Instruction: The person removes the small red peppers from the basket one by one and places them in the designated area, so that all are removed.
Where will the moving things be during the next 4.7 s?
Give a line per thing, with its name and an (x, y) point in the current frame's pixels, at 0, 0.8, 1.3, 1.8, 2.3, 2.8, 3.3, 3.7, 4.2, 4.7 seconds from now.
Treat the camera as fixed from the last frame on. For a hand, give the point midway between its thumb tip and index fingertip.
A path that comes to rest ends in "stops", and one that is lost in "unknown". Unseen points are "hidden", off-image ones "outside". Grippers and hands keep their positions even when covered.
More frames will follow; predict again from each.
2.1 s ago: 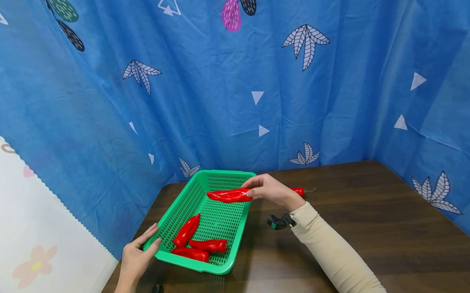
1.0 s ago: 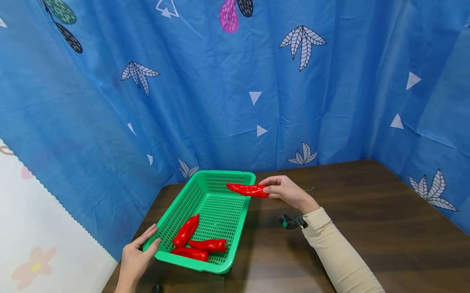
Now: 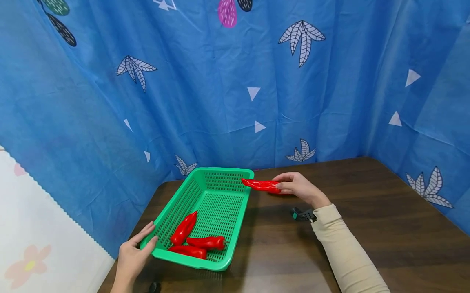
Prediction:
small red pepper: (262, 186) (273, 191) (277, 193) (282, 195) (284, 198) (285, 200) stops
right hand: (274, 184) (285, 190) (290, 192) (295, 194) (296, 196) (298, 197) stops

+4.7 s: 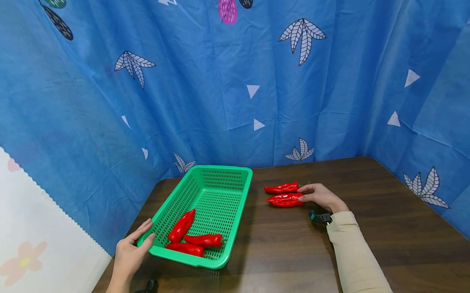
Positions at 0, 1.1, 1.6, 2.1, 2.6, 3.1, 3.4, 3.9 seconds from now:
right hand: (299, 197) (312, 188) (302, 182) (288, 183) (269, 185) (243, 192) (229, 204) (209, 217)

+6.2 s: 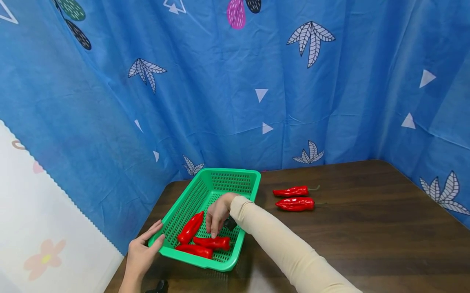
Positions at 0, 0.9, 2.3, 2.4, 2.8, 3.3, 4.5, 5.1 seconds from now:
small red pepper: (213, 243) (213, 243) (212, 242) (212, 242) (211, 239) (209, 236) (200, 229) (196, 226)
right hand: (209, 238) (217, 244) (218, 245) (219, 244) (218, 242) (215, 238) (204, 232) (201, 228)

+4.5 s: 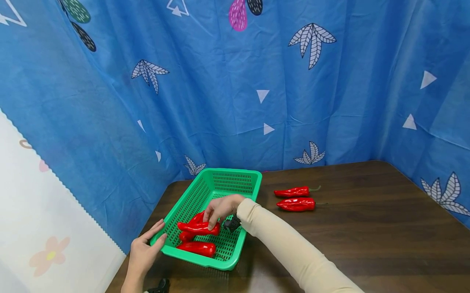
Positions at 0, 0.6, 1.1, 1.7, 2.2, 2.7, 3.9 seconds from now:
small red pepper: (201, 229) (197, 225) (197, 222) (198, 215) (196, 212) (204, 214) (240, 212)
right hand: (205, 231) (202, 227) (202, 224) (203, 217) (204, 214) (212, 216) (247, 212)

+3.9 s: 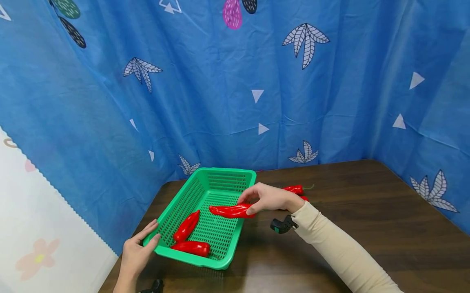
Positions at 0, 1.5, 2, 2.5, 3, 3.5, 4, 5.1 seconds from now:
small red pepper: (234, 212) (267, 206) (274, 206) (281, 208) (287, 209) (291, 210) (293, 212) (294, 216)
right hand: (241, 211) (273, 206) (281, 207) (289, 209) (295, 209) (299, 211) (302, 213) (303, 216)

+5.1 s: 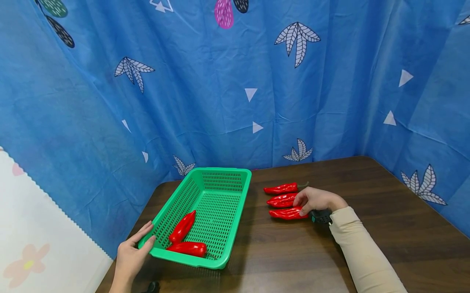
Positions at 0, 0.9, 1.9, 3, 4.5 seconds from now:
right hand: (298, 213) (299, 213) (299, 210) (292, 195) (252, 186)

